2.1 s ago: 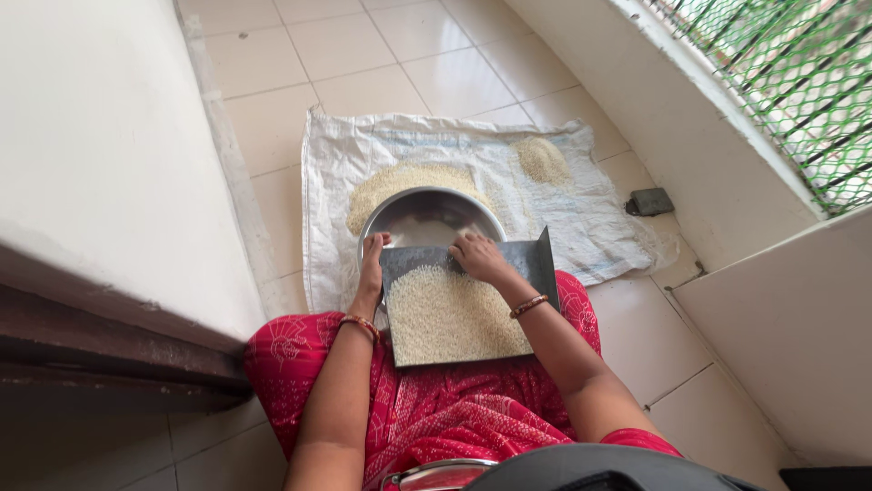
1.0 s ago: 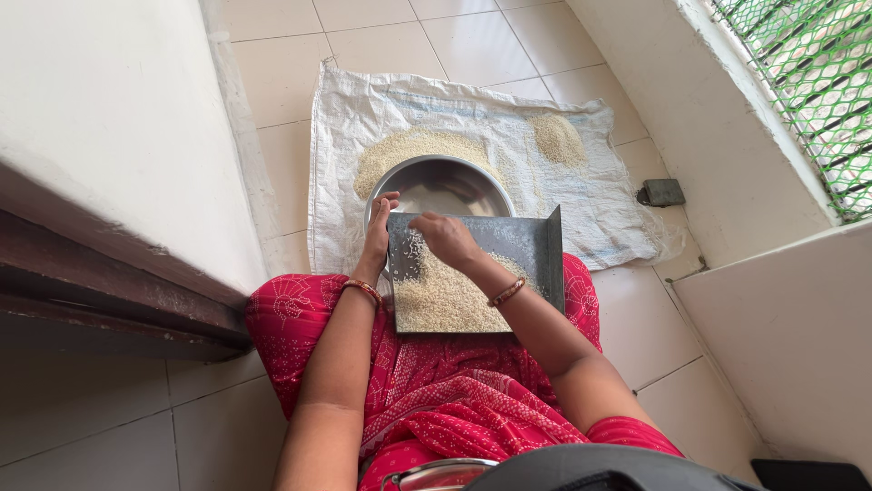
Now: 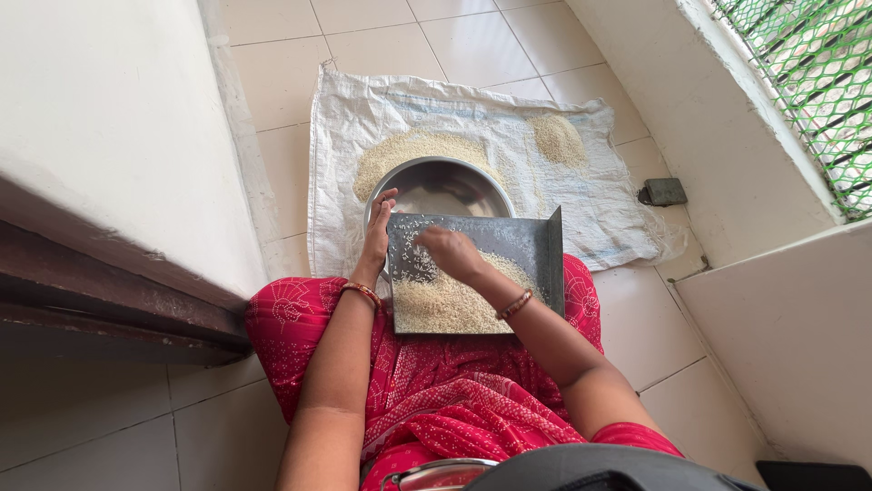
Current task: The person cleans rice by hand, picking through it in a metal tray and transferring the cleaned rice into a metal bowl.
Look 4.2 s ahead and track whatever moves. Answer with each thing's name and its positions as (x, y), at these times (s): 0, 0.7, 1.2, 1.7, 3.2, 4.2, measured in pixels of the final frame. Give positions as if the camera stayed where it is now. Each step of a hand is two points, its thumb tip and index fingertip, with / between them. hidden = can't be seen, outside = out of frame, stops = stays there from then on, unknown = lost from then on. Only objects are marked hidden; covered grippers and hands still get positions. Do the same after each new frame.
right hand: (426, 242)/(415, 243) (436, 240)/(418, 235) (436, 239)/(420, 226) (434, 240)/(413, 235) (408, 219)/(404, 215) (427, 238)/(413, 236)

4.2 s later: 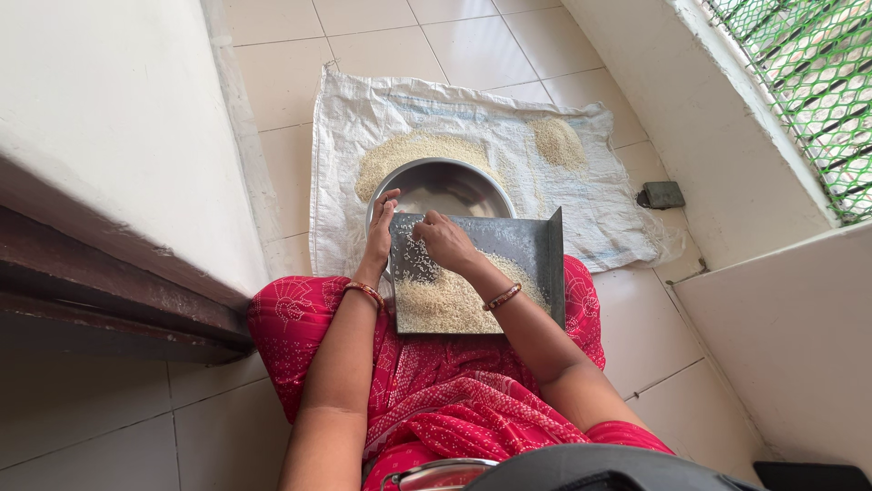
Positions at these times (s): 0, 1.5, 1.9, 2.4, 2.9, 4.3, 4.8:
right hand: (429, 238)/(415, 236) (428, 282)/(428, 285) (454, 224)/(440, 219) (445, 243)/(425, 238) (449, 234)/(437, 232) (458, 222)/(447, 220) (437, 240)/(443, 239)

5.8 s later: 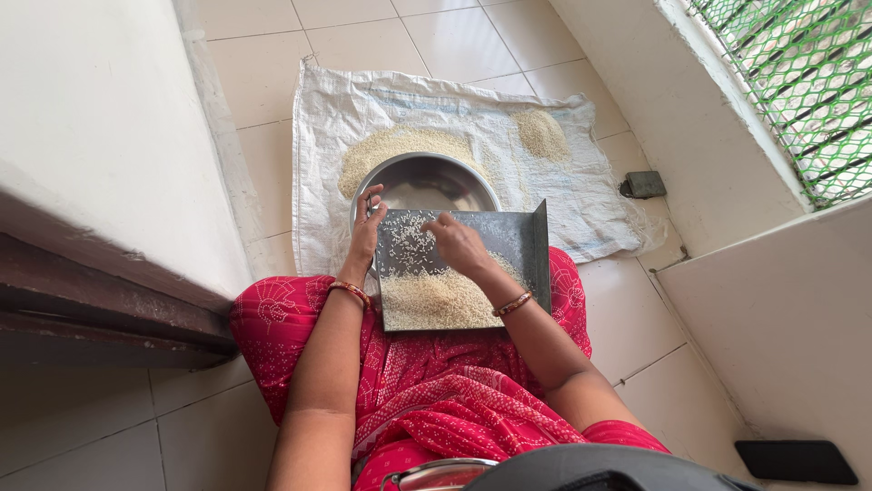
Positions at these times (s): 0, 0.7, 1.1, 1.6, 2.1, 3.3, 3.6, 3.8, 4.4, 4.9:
left hand: (383, 205)/(379, 188) (366, 201)/(377, 189) stops
right hand: (436, 236)/(421, 229) (401, 200)/(396, 191) (449, 234)/(434, 236) (447, 233)/(437, 235) (447, 208)/(442, 210) (469, 213)/(468, 208) (447, 213)/(452, 219) (424, 219)/(424, 222) (437, 243)/(427, 236) (433, 257)/(425, 264)

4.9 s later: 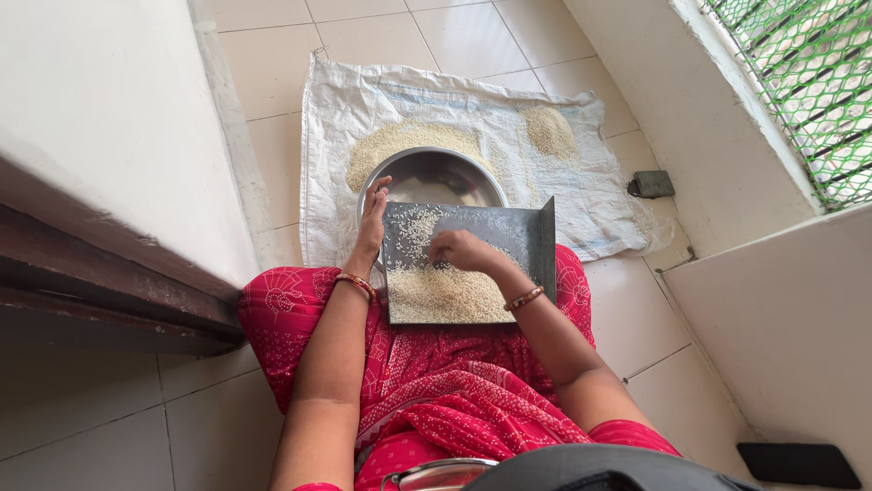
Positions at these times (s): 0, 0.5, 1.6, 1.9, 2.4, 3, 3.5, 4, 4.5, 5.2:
right hand: (438, 252)/(430, 259) (424, 255)/(428, 252) (437, 237)/(437, 236) (436, 248)/(436, 247) (451, 223)/(451, 226) (431, 230)/(419, 233) (437, 239)/(423, 230) (430, 242)/(414, 228) (450, 238)/(435, 238) (435, 227)/(422, 219)

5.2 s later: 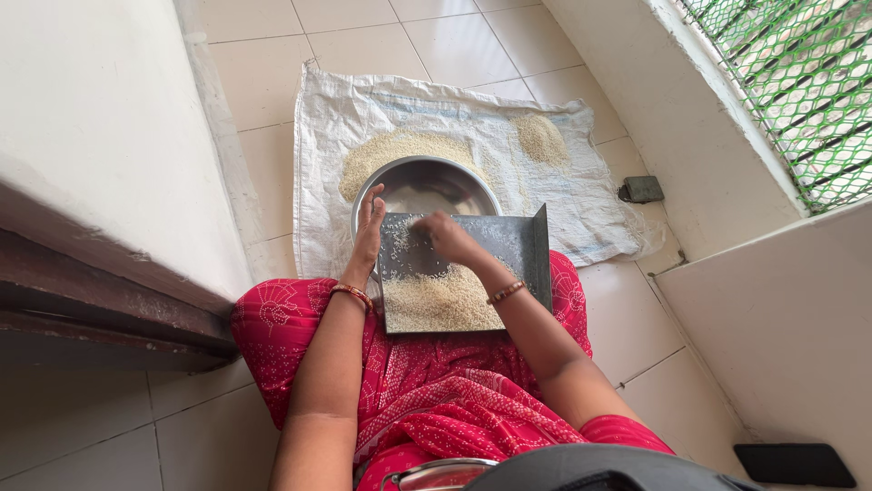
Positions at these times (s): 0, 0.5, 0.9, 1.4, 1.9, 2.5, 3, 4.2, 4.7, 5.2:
right hand: (429, 233)/(416, 226) (391, 250)/(389, 247) (471, 220)/(466, 198) (469, 252)/(462, 238) (539, 238)/(545, 207) (542, 242)/(547, 212) (458, 222)/(464, 223) (405, 283)/(401, 278) (393, 284)/(383, 274) (413, 239)/(402, 239)

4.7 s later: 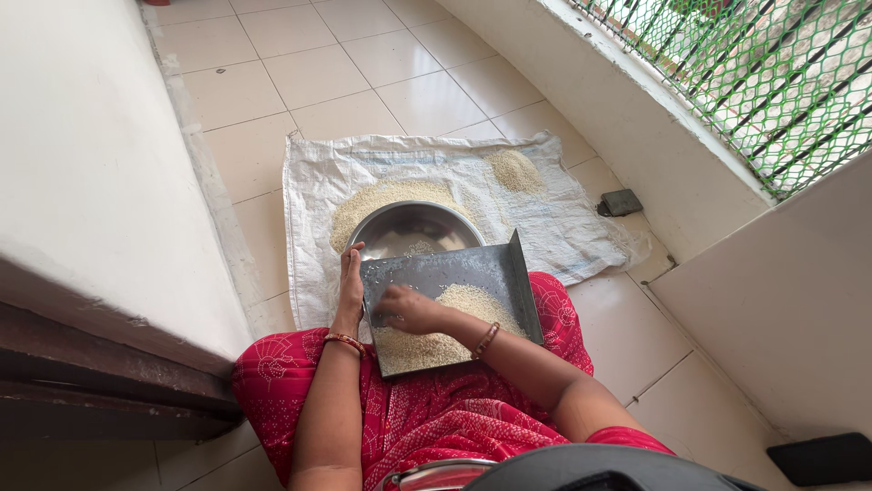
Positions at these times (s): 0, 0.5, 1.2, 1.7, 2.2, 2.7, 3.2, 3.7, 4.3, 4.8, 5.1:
right hand: (385, 325)/(375, 317) (401, 280)/(390, 282) (405, 329)/(398, 324) (413, 265)/(405, 263) (424, 264)/(412, 264) (421, 281)/(396, 276) (429, 271)/(407, 258) (426, 275)/(411, 271) (434, 266)/(421, 264) (442, 277)/(437, 279) (430, 318)/(427, 319)

